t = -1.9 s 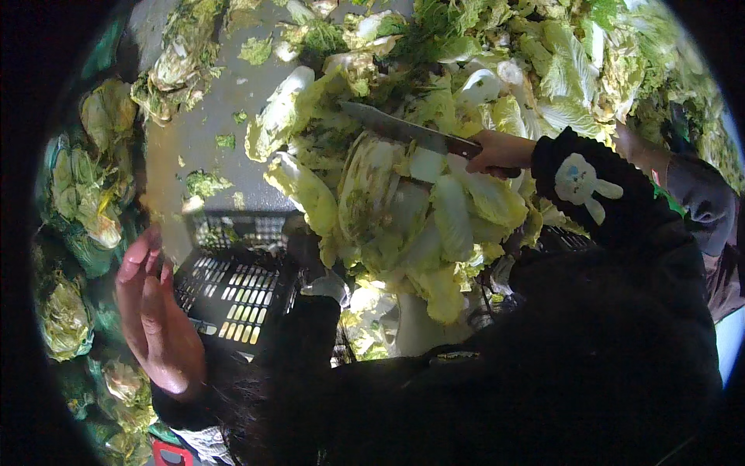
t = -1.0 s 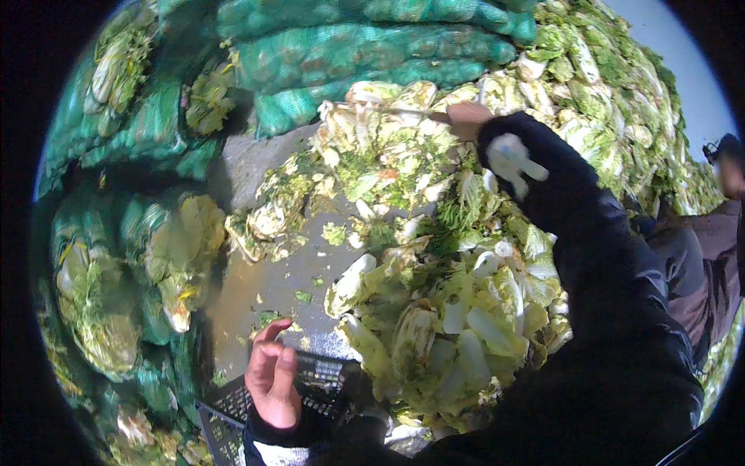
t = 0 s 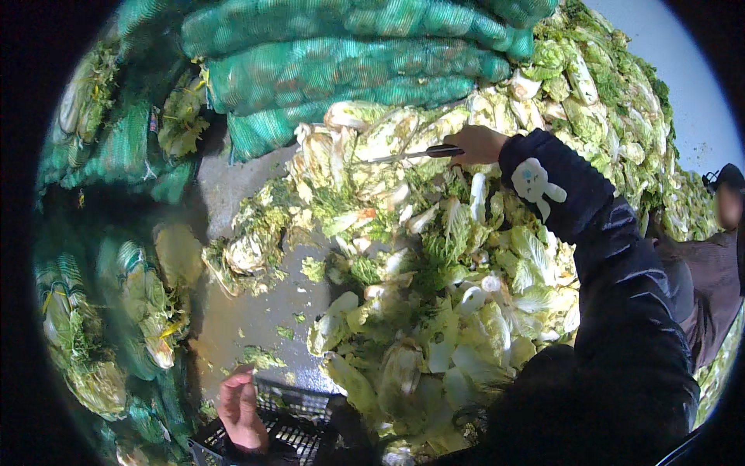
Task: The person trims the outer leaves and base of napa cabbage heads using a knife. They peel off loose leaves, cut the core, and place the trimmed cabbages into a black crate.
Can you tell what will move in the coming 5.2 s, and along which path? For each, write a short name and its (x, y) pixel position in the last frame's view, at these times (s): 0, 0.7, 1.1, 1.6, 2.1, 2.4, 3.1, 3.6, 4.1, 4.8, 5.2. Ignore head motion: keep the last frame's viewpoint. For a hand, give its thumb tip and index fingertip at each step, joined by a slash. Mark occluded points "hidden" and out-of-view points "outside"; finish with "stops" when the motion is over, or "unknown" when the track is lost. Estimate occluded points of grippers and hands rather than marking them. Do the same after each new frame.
large knife with dark handle: (413, 154) (455, 155) (439, 177) (481, 253) (473, 285) (480, 321) (444, 299) (465, 356) (443, 365) (474, 369) (447, 374)
napa cabbage head: (390, 137) (371, 199) (409, 279) (409, 279) (413, 288) (411, 345) (381, 324) (420, 389) (428, 393) (438, 401) (432, 395)
left hand: (248, 387)/(246, 380) (240, 392)/(237, 383) (237, 401)/(239, 390) (377, 286)/(360, 271) (385, 311)/(364, 277) (379, 384)/(361, 351) (360, 355)/(346, 349) (423, 432)/(386, 419) (429, 427)/(407, 424) (432, 434)/(415, 425) (429, 431)/(414, 424)
right hand: (457, 160)/(450, 147) (496, 156)/(491, 150) (473, 184)/(474, 173) (513, 273)/(515, 269) (499, 314)/(501, 305) (510, 344)/(510, 332) (477, 322)/(477, 319) (514, 369)/(510, 362) (497, 372)/(491, 361) (524, 372)/(517, 363) (498, 376)/(494, 367)

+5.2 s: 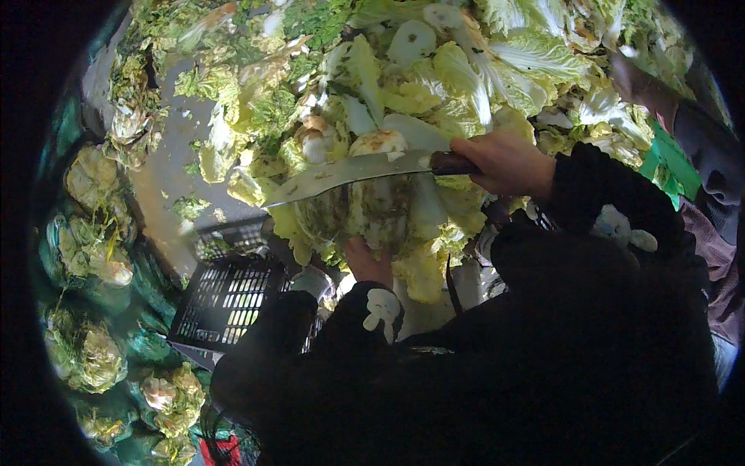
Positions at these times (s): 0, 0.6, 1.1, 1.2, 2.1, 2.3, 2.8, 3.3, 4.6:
large knife with dark handle: (382, 167) (382, 159) (488, 157) (504, 158) (383, 155) (401, 145) (453, 119) hidden (462, 136)
left hand: (387, 248)/(365, 239) (390, 250)/(366, 236) (388, 248)/(364, 231) (388, 247)/(364, 231) (389, 245)/(366, 230) (383, 245)/(362, 224) (380, 245)/(359, 227) (387, 250)/(373, 242) (387, 216)/(377, 198)
right hand: (471, 173)/(463, 156) (475, 163)/(462, 147) (523, 173)/(509, 154) (524, 178)/(514, 160) (477, 174)/(465, 157) (482, 165)/(467, 149) (518, 164)/(518, 146) (375, 153)/(359, 149) (519, 183)/(522, 169)

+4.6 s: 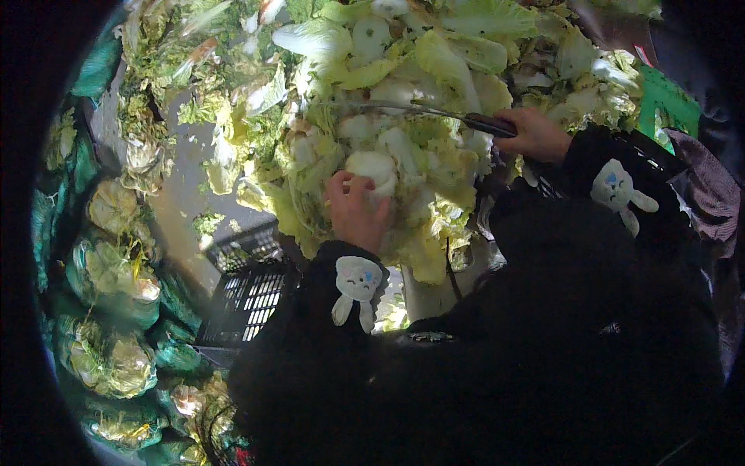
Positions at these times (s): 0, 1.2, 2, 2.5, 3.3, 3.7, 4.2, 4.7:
large knife with dark handle: (436, 112) (417, 84) hidden hidden hidden (453, 214) hidden hidden
napa cabbage head: (372, 184) (327, 182) (288, 285) (288, 301) (299, 301) (295, 279) (299, 272) (304, 260)
left hand: (376, 198)/(363, 182) (333, 184)/(289, 154) (243, 290)/(201, 208) (204, 328)/(200, 241) (242, 309)/(206, 236) (272, 293)/(213, 235) (284, 279)/(213, 209) (257, 239)/(227, 183)
right hand: (499, 144)/(502, 131) (481, 91)/(479, 68) (316, 264)/(314, 215) (329, 228)/(297, 179) (309, 293)/(318, 262) (309, 283)/(307, 211) (315, 308)/(273, 214) (331, 292)/(271, 220)

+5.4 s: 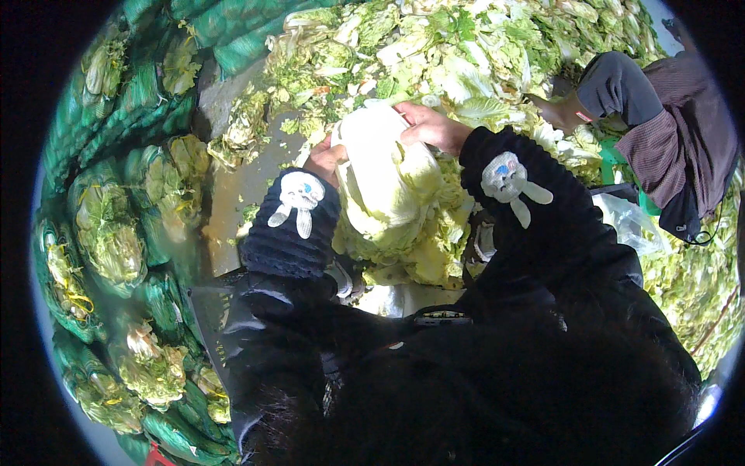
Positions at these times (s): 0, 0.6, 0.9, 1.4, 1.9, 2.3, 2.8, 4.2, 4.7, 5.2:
napa cabbage head: (384, 165) (387, 160) (407, 156) (409, 160) (415, 167) (412, 164) (414, 150) (387, 137) (314, 156) (344, 158)
left hand: (349, 145)/(360, 129) (353, 149)/(359, 131) (345, 149)/(347, 135) (372, 141)/(371, 122) (356, 145)/(359, 134) (367, 142)/(372, 122) (349, 161)/(355, 126) (380, 115)/(384, 100) (251, 155)/(288, 112) (323, 157)/(334, 128)
right hand: (402, 139)/(381, 120) (387, 166)/(375, 128) (413, 148)/(398, 139) (411, 159)/(395, 141) (426, 146)/(400, 145) (419, 160)/(398, 149) (427, 140)/(405, 128) (387, 108)/(381, 117) (395, 139)/(387, 138) (352, 158)/(357, 141)

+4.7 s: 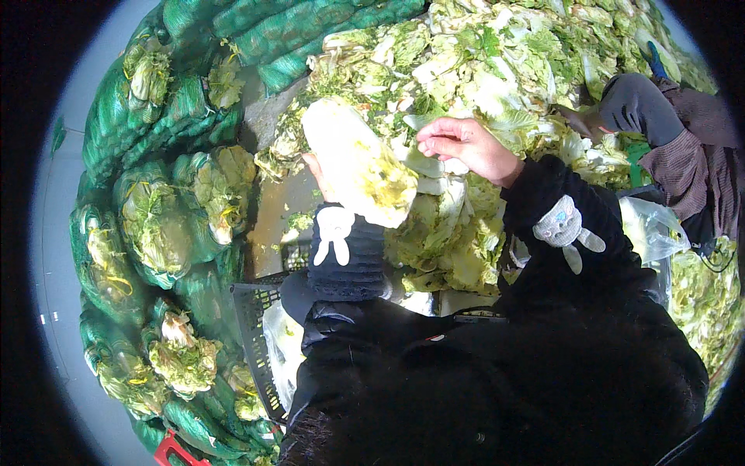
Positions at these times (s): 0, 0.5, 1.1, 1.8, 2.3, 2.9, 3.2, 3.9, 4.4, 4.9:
napa cabbage head: (359, 161) (386, 162) (382, 161) (370, 140) (370, 120) (363, 119) (358, 104) (373, 104) (360, 121) (351, 76)
pale cabbage leaf: hidden hidden hidden hidden hidden (418, 118) (459, 115) (444, 115) (430, 114) hidden
left hand: (302, 157)/(335, 122) (367, 161)/(376, 137) (361, 154)/(368, 134) (359, 130)/(364, 116) (358, 110)/(364, 102) (354, 120)/(354, 105) (365, 120)/(350, 94) (372, 119)/(358, 85) (327, 103)/(344, 94) (287, 77)/(331, 48)
right hand: (429, 144)/(423, 144) (393, 161)/(397, 147) (396, 152)/(395, 148) (384, 135)/(381, 133) (389, 112)/(384, 111) (428, 109)/(425, 110) (464, 110)/(470, 111) (389, 98)/(393, 89) (417, 100)/(408, 95) (415, 70)/(389, 92)

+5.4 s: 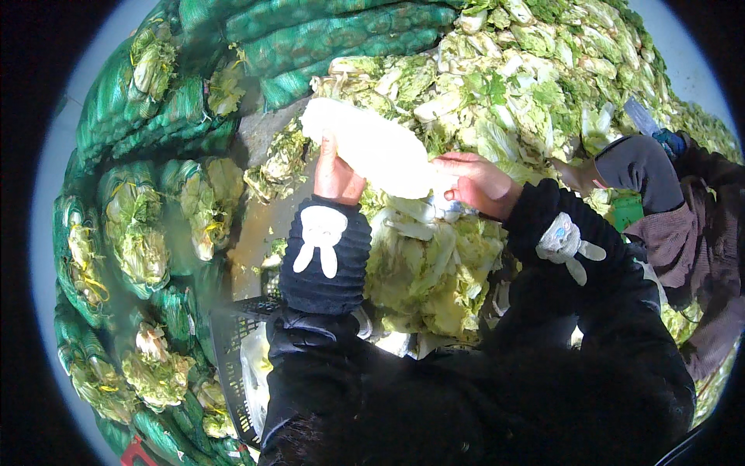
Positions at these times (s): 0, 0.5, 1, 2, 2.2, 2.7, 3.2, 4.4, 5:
napa cabbage head: (368, 147) (370, 173) (391, 194) (404, 212) (402, 226) (389, 175) (374, 189) (382, 228) (378, 218)
long pale cabbage leaf: hidden hidden hidden hidden hidden hidden hidden (454, 97) (458, 175)
left hand: (317, 133)/(348, 114) (334, 160)/(350, 142) (370, 183)/(381, 163) (386, 193)/(395, 176) (384, 199)/(402, 182) (311, 160)/(349, 139) (308, 167)/(356, 141) (350, 197)/(395, 181) (344, 184)/(375, 181)
right hand: (441, 158)/(430, 164) (424, 204)/(413, 165) (413, 209)/(406, 179) (426, 193)/(393, 154) (434, 161)/(408, 132) (443, 199)/(407, 195) (428, 213)/(413, 205) (553, 49)/(518, 47) (493, 223)/(495, 215)

